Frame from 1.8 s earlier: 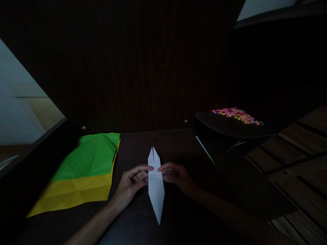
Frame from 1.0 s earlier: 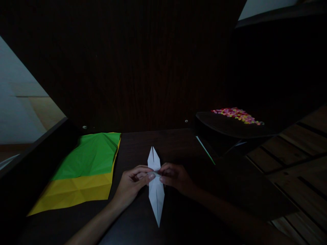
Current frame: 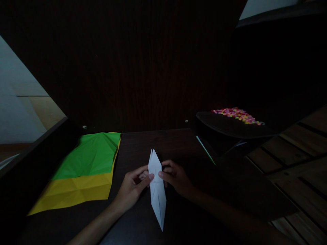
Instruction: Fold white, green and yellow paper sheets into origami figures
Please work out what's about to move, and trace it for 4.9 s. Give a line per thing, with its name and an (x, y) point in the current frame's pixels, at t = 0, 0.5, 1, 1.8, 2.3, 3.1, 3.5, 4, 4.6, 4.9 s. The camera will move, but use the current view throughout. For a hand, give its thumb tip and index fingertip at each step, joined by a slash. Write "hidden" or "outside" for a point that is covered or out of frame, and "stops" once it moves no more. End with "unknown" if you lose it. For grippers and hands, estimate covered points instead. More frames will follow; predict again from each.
white paper origami figure: (157, 187) (157, 195) (160, 199) (160, 188) (159, 184) (162, 187) (160, 187) (161, 189) (149, 191) (152, 185)
left hand: (155, 176)/(157, 170) (157, 176)/(162, 178) (158, 179)/(158, 189) (154, 175)/(152, 182) (155, 176)/(154, 181) (157, 180)/(157, 187) (154, 176)/(153, 182) (156, 177)/(154, 182) (157, 177)/(155, 178) (147, 181)/(158, 176)
right hand: (158, 174)/(160, 170) (158, 175)/(164, 183) (159, 176)/(167, 186) (158, 181)/(167, 188) (157, 186)/(157, 190) (155, 192)/(157, 196) (158, 185)/(167, 192) (159, 187)/(162, 182) (157, 190)/(153, 184) (158, 184)/(153, 176)

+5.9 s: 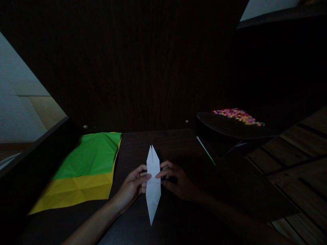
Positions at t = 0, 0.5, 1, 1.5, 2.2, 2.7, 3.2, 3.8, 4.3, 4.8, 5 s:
white paper origami figure: (153, 183) (156, 178) (156, 169) (156, 168) (157, 175) (157, 178) (157, 182) (161, 182) (162, 188) (163, 185) (164, 183)
left hand: (154, 176)/(153, 172) (149, 182)/(152, 173) (160, 184)/(157, 174) (158, 177)/(158, 182) (157, 175)/(157, 184) (156, 175)/(153, 188) (156, 176)/(154, 189) (162, 188)/(163, 185) (162, 189)/(170, 184) (159, 183)/(158, 182) (164, 201)/(159, 189)
right hand: (163, 182)/(157, 179) (161, 178)/(158, 179) (161, 178)/(161, 179) (160, 179)/(164, 170) (161, 176)/(163, 184) (161, 175)/(166, 189) (159, 176)/(164, 187) (163, 169)/(164, 183) (167, 170)/(175, 183) (170, 164)/(179, 179) (170, 162)/(179, 177)

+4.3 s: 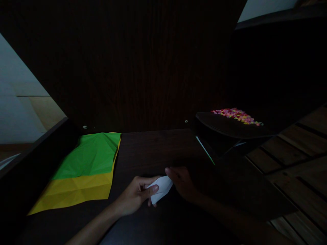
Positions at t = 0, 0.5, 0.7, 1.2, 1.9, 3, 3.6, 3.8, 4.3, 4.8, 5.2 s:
white paper origami figure: (161, 188) (162, 185) (163, 183) (161, 171) (157, 170) (156, 167) (153, 171) (154, 173) (155, 184) (155, 190) (154, 193)
left hand: (161, 188)/(169, 183) (158, 182)/(157, 181) (163, 200)/(158, 189) (156, 179)/(160, 177) (153, 176)/(151, 162) (154, 174)/(151, 157) (152, 172)/(152, 160) (152, 173)/(152, 160) (155, 176)/(157, 165) (157, 180)/(159, 171) (156, 179)/(159, 171)
right hand: (166, 169)/(174, 183) (169, 164)/(178, 178) (169, 162)/(178, 176) (163, 178)/(166, 171) (158, 185)/(157, 177) (160, 175)/(159, 158) (159, 178)/(155, 162) (160, 179)/(157, 160) (159, 176)/(156, 168) (159, 175)/(161, 176) (159, 175)/(161, 177)

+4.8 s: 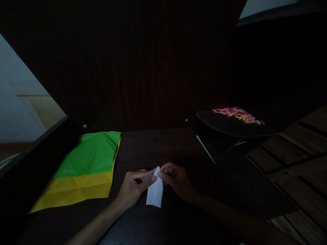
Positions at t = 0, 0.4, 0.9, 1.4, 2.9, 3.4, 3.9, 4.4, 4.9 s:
white paper origami figure: (155, 189) (154, 191) (155, 191) (158, 169) (155, 172) (155, 174) (155, 171) stops
left hand: (157, 179)/(159, 169) (157, 178)/(159, 170) (158, 179)/(160, 169) (157, 176)/(155, 163) (153, 175)/(153, 175) (154, 174)/(150, 170) (154, 176)/(147, 168) (153, 172)/(149, 170) (155, 173)/(157, 171)
right hand: (159, 174)/(161, 174) (159, 173)/(161, 175) (160, 170)/(161, 175) (163, 168)/(164, 158) (162, 173)/(157, 172) (162, 175)/(158, 174) (160, 174)/(162, 171) (159, 177)/(164, 164) (160, 179)/(156, 171)

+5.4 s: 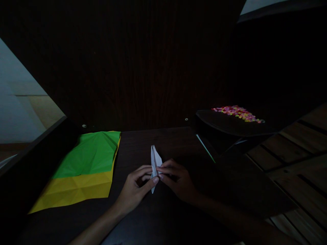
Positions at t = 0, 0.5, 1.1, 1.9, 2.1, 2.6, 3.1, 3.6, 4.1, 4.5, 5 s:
white paper origami figure: (155, 169) (155, 171) (154, 171) (155, 173) (156, 173) (155, 176) (155, 176) (155, 176) (154, 178) (153, 180) (154, 186)
left hand: (158, 178)/(162, 171) (156, 177)/(157, 174) (155, 174)/(156, 174) (154, 173)/(153, 164) (153, 175)/(155, 171) (152, 173)/(154, 174) (152, 174)/(144, 167) (156, 175)/(151, 165) (157, 177)/(157, 180) (157, 179)/(157, 182) (157, 183)/(162, 184)
right hand: (161, 176)/(156, 170) (161, 173)/(159, 167) (159, 174)/(158, 164) (160, 173)/(157, 161) (161, 174)/(158, 171) (162, 175)/(160, 177) (160, 173)/(163, 167) (160, 174)/(165, 165) (160, 176)/(164, 169) (159, 179)/(162, 174) (162, 175)/(163, 175)

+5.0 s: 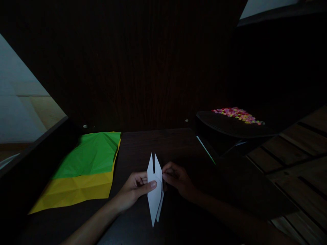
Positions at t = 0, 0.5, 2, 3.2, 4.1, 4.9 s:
white paper origami figure: (155, 187) (156, 193) (155, 202) (155, 190) (154, 191) (150, 173)
left hand: (158, 184)/(162, 185) (159, 191)/(166, 189) (160, 200)/(157, 204) (159, 185)/(153, 193) (161, 186)/(159, 189) (151, 172)/(152, 175)
right hand: (163, 176)/(164, 176) (165, 179)/(161, 169) (165, 190)/(169, 184) (164, 173)/(170, 168) (163, 174)/(165, 167) (165, 167)/(156, 168)

